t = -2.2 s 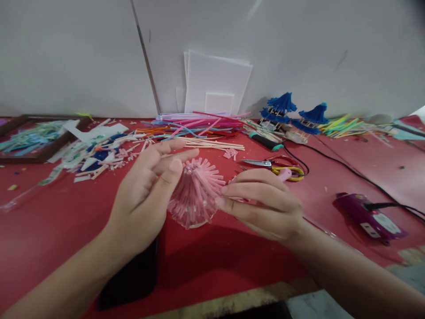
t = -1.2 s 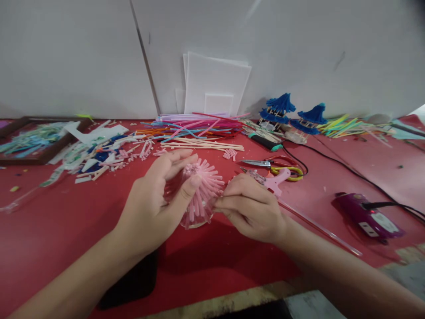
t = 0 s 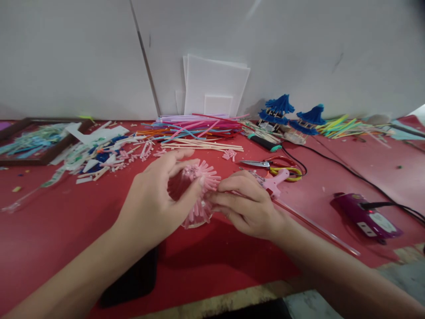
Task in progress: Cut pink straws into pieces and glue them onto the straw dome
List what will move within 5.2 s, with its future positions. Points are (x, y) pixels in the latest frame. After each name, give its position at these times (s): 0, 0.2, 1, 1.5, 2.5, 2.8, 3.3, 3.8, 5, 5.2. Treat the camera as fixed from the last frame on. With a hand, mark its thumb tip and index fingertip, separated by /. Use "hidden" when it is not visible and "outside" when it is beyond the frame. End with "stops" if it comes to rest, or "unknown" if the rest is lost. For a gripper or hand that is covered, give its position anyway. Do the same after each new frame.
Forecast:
left hand: (202, 180)/(193, 154) (202, 182)/(193, 154) (172, 199)/(178, 197) (171, 200)/(175, 204) (171, 198)/(178, 198) (171, 198)/(177, 201) (167, 202)/(177, 199) (168, 205)/(176, 203) (171, 205)/(159, 195) (174, 206)/(160, 192)
right hand: (218, 205)/(212, 203) (222, 205)/(221, 212) (228, 196)/(222, 194) (228, 196)/(223, 194) (229, 196)/(224, 194) (227, 197)/(222, 195) (197, 215)/(189, 200) (198, 213)/(191, 198) (217, 209)/(205, 203) (218, 208)/(205, 204)

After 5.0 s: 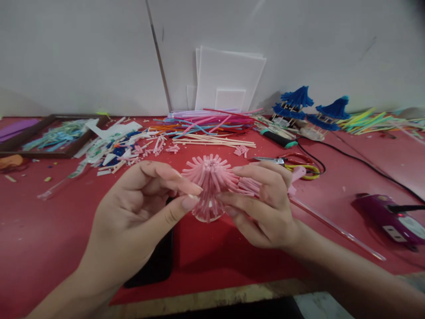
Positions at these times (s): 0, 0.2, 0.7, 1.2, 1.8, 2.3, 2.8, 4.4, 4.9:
pink hot glue gun: (294, 178) (294, 178) (294, 178) (294, 178) (282, 183) (313, 173) (297, 205) (295, 164) (299, 172)
left hand: (191, 197)/(181, 186) (194, 198)/(182, 183) (190, 195)/(188, 183) (148, 154)/(144, 158) (195, 197)/(186, 146) (212, 201)/(201, 156) (206, 201)/(200, 167) (207, 202)/(200, 169) unknown
right hand: (234, 203)/(221, 197) (234, 202)/(222, 198) (234, 202)/(224, 198) (289, 165)/(282, 161) (297, 177)/(279, 174) (281, 183)/(275, 179) (293, 202)/(283, 197) (298, 175)/(288, 160) (284, 180)/(271, 180)

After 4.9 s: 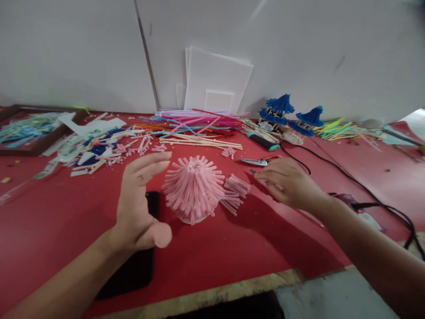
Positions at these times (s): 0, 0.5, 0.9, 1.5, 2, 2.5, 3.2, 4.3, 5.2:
pink hot glue gun: (279, 175) (282, 183) stops
short pink straw piece: hidden (227, 189) (240, 155) (243, 161) (222, 192) (210, 196) (208, 195) (210, 191) (212, 190)
right hand: (267, 182)/(255, 182) (230, 195)/(225, 194) (249, 161)/(240, 160) (230, 168)/(224, 163) (233, 196)/(235, 211) (225, 205)/(224, 212) (214, 204)/(225, 221) (220, 202)/(221, 213) (220, 202)/(222, 207)

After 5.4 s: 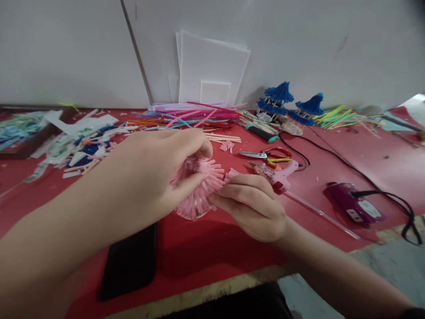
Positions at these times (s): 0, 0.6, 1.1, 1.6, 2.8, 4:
left hand: (200, 170)/(199, 165) (205, 168)/(206, 165) (213, 158)/(207, 152) (201, 175)/(211, 155) (212, 170)/(210, 158) (215, 174)/(210, 159)
right hand: (217, 200)/(218, 203) (216, 208)/(209, 209) (214, 202)/(213, 199) (216, 203)/(214, 201) (212, 224)/(210, 199) (206, 209)/(203, 202)

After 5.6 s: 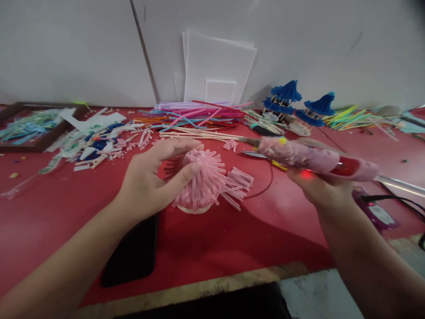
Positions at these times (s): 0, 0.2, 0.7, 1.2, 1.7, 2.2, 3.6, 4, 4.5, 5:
pink hot glue gun: (309, 158) (281, 183) (270, 201) (269, 196) (269, 191) (270, 196) (279, 163) (269, 175) (277, 170) (277, 170)
short pink straw piece: hidden hidden hidden hidden hidden hidden hidden hidden (229, 187) (238, 193)
left hand: (201, 170)/(197, 145) (194, 172)/(195, 150) (190, 172)/(193, 151) (189, 171)/(192, 151) (198, 178)/(196, 153) (188, 175)/(189, 149) (186, 175)/(191, 152) (177, 163)/(186, 155) (168, 156)/(180, 153) (214, 192)/(233, 186)
right hand: (282, 167)/(286, 172) (271, 188)/(264, 181) (269, 198)/(259, 193) (265, 194)/(263, 190) (265, 185)/(256, 179) (269, 196)/(261, 190) (269, 177)/(264, 160) (287, 170)/(268, 165) (230, 191)/(225, 189) (244, 194)/(242, 195)

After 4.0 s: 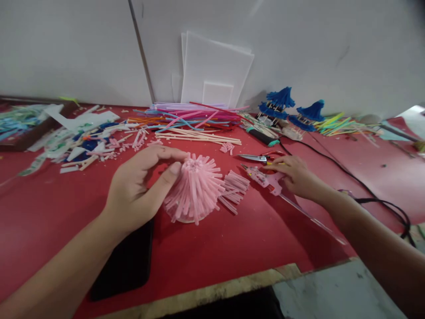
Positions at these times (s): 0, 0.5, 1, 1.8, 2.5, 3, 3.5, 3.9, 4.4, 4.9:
pink hot glue gun: (266, 179) (277, 176) stops
short pink straw piece: hidden (227, 190) (241, 200) (234, 224) (220, 226) (208, 195) (205, 194) (206, 196) (207, 194) hidden
left hand: (177, 168)/(187, 159) (168, 160)/(181, 157) (219, 200)/(239, 195) (189, 189)/(209, 213) (175, 194)/(199, 213) (186, 180)/(186, 152) (194, 177)/(192, 150) (195, 177)/(192, 152) (195, 175)/(190, 155) (198, 176)/(193, 158)
right hand: (283, 174)/(265, 169) (228, 195)/(223, 193) (246, 200)/(245, 202) (222, 228)/(228, 233) (241, 235)/(244, 244) (226, 208)/(223, 216) (221, 207)/(213, 209) (220, 203)/(214, 209) (220, 200)/(215, 204) (229, 203)/(226, 201)

